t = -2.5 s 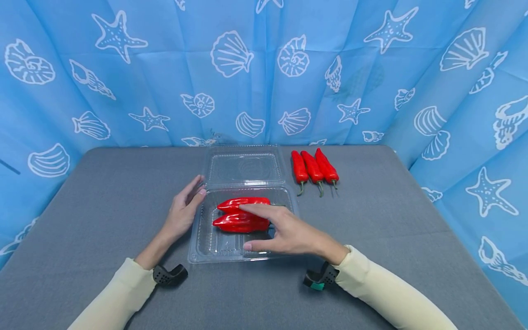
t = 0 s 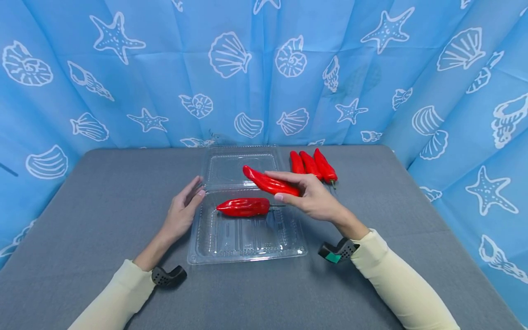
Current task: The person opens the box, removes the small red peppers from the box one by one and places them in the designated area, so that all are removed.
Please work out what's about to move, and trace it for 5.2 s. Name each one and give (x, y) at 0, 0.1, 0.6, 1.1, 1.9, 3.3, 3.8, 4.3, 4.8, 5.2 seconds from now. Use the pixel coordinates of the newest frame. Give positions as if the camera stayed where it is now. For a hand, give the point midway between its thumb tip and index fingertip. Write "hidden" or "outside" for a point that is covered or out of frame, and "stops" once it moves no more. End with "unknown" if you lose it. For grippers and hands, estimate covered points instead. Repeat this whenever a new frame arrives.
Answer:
small red pepper: (271, 183) (276, 178) (307, 154) (338, 155) (337, 162) stops
small red pepper: (244, 207) (244, 207) (244, 207) (244, 207) (244, 207) (244, 207) (244, 207) (244, 207) (244, 207) (240, 221)
right hand: (276, 187) (282, 181) (313, 156) (345, 156) (344, 163) (330, 152) (297, 164) (257, 204) (250, 222) (249, 229)

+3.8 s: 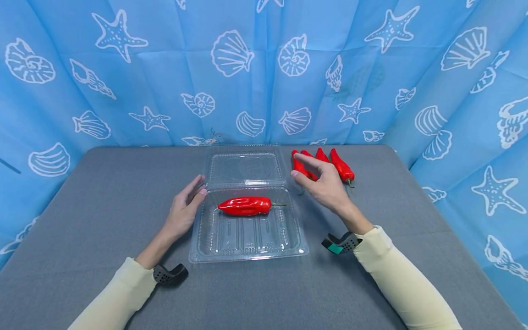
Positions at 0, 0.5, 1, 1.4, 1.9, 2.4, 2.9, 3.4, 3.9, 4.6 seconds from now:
small red pepper: (246, 206) (246, 206) (246, 206) (242, 220) (248, 243) (249, 245) (252, 216) (280, 174) (323, 149) (358, 155)
right hand: (299, 164) (259, 204) (252, 221) (250, 228) (252, 245) (253, 250) (257, 219) (285, 178) (328, 148) (364, 153)

